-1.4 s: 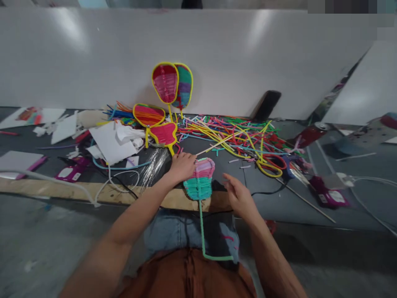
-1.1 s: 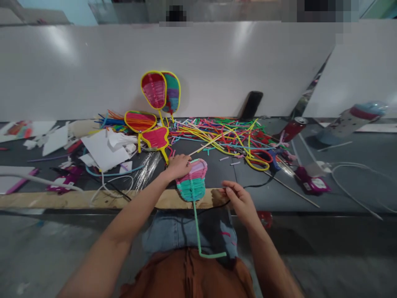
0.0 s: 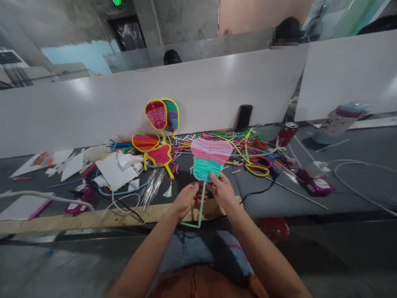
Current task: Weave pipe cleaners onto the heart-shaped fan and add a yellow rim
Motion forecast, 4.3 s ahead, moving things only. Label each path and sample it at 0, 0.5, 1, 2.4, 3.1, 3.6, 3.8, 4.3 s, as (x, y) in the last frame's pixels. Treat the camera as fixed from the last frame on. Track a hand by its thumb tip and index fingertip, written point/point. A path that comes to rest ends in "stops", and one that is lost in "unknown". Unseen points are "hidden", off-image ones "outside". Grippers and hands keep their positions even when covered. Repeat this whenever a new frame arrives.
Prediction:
pink and teal heart-shaped pipe cleaner fan: (209, 161) (196, 175) (197, 185) (185, 177) (187, 153) (205, 172) (205, 172) (208, 170)
left hand: (199, 184)/(203, 186) (199, 195)/(200, 197) (195, 208)/(195, 217) (186, 191)/(186, 190) (190, 175)/(185, 169) (192, 202)/(195, 204) (195, 205)/(198, 205) (207, 203)/(206, 203)
right hand: (210, 174)/(210, 172) (205, 184)/(203, 189) (214, 176)/(210, 179) (227, 218)/(222, 212) (185, 220)/(182, 227) (194, 214)/(192, 218) (195, 222)/(190, 219) (200, 221)/(200, 222)

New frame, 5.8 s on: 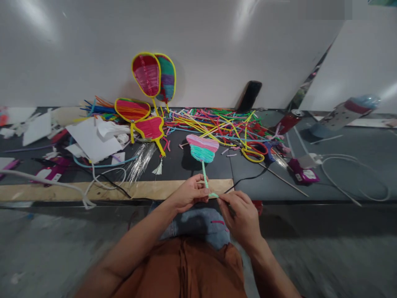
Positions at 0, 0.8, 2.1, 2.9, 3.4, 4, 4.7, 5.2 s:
pink and teal heart-shaped pipe cleaner fan: (202, 149) (201, 148) (189, 149) (190, 149) (187, 152) (184, 155) (184, 161) (185, 164)
left hand: (213, 191)/(208, 182) (216, 188)/(208, 181) (214, 189)/(206, 182) (207, 193)/(204, 184) (194, 201)/(194, 190) (188, 206)/(177, 196) (176, 215)/(170, 211) (174, 221)/(168, 216)
right hand: (221, 201)/(218, 201) (220, 192)/(219, 195) (215, 194)/(215, 201) (205, 197)/(206, 202) (198, 203)/(195, 203) (182, 200)/(181, 202) (178, 202)/(174, 192) (179, 207)/(173, 199)

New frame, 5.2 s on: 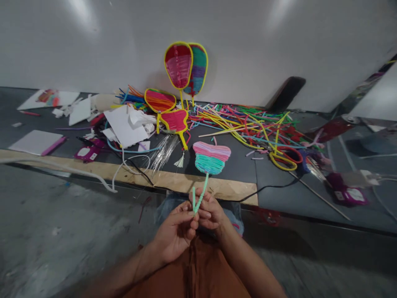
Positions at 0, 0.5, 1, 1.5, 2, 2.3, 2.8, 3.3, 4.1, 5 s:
left hand: (195, 214)/(189, 208) (195, 213)/(188, 208) (193, 208)/(178, 204) (194, 208)/(190, 203) (192, 206)/(192, 201) (196, 206)/(190, 200) (194, 204)/(190, 199) (193, 203)/(193, 195) (196, 204)/(194, 201) (198, 204)/(191, 200)
right hand: (201, 201)/(195, 192) (193, 204)/(187, 201) (203, 207)/(197, 210) (194, 193)/(188, 188) (197, 205)/(194, 204) (201, 200)/(194, 202) (198, 189)/(195, 183) (198, 201)/(193, 193) (199, 194)/(193, 197) (200, 199)/(198, 201)

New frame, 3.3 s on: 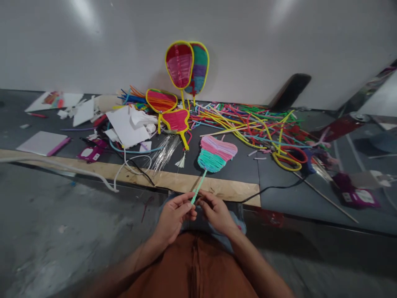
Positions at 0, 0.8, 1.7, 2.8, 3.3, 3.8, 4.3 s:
left hand: (194, 204)/(194, 196) (196, 205)/(194, 202) (198, 205)/(192, 201) (197, 203)/(197, 199) (196, 198)/(197, 205) stops
right hand: (198, 202)/(194, 193) (199, 195)/(194, 198) (201, 200)/(199, 202) (203, 200)/(198, 201) (200, 195)/(194, 199) (199, 195)/(194, 200) (202, 196)/(194, 196)

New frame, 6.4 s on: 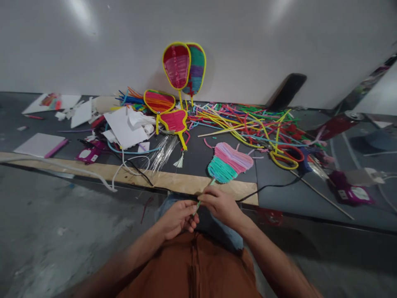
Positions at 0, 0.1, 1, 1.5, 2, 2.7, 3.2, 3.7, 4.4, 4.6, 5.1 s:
pink and teal heart-shaped pipe cleaner fan: (228, 164) (228, 164) (208, 155) (208, 155) (208, 155) (215, 152) (218, 160) (220, 159) (219, 152) stops
left hand: (200, 206)/(198, 209) (200, 206)/(201, 208) (193, 186)/(190, 191) (193, 157)/(189, 142) (197, 138)/(199, 129) (202, 132)/(195, 124) (215, 143)/(215, 141) (212, 140)/(210, 136) (208, 145)/(225, 155) stops
right hand: (205, 200)/(199, 199) (210, 198)/(205, 195) (245, 192)/(240, 189) (227, 156)/(226, 148) (252, 148)/(244, 144) (233, 139)/(231, 134) (224, 144)/(221, 142) (232, 145)/(225, 146) (249, 130)/(240, 132) (237, 140)/(231, 135) (233, 140)/(228, 138)

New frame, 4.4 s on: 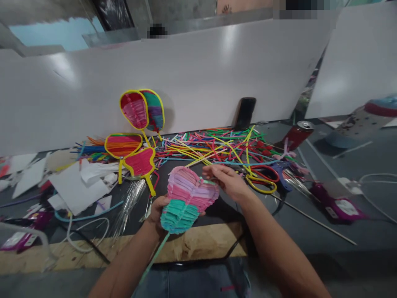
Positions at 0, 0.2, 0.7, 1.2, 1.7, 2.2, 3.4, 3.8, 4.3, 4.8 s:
pink and teal heart-shaped pipe cleaner fan: (187, 200) (187, 200) (186, 199) (187, 199) (183, 193) (180, 191) (151, 188) (184, 206) (187, 209) (189, 208)
left hand: (170, 199)/(197, 200) (171, 195)/(198, 195) (172, 197)/(193, 200) (171, 196)/(190, 193) (171, 183)/(187, 180) (171, 182)/(184, 176) (154, 193)/(157, 176) (198, 219)/(195, 193) (180, 217)/(181, 198) (179, 226)/(180, 206)
right hand: (212, 170)/(206, 171) (201, 184)/(197, 177) (202, 180)/(197, 179) (200, 180)/(198, 178) (219, 164)/(214, 159) (248, 154)/(248, 156) (271, 177)/(269, 171) (264, 162)/(259, 158) (197, 148)/(200, 146) (234, 116)/(232, 120)

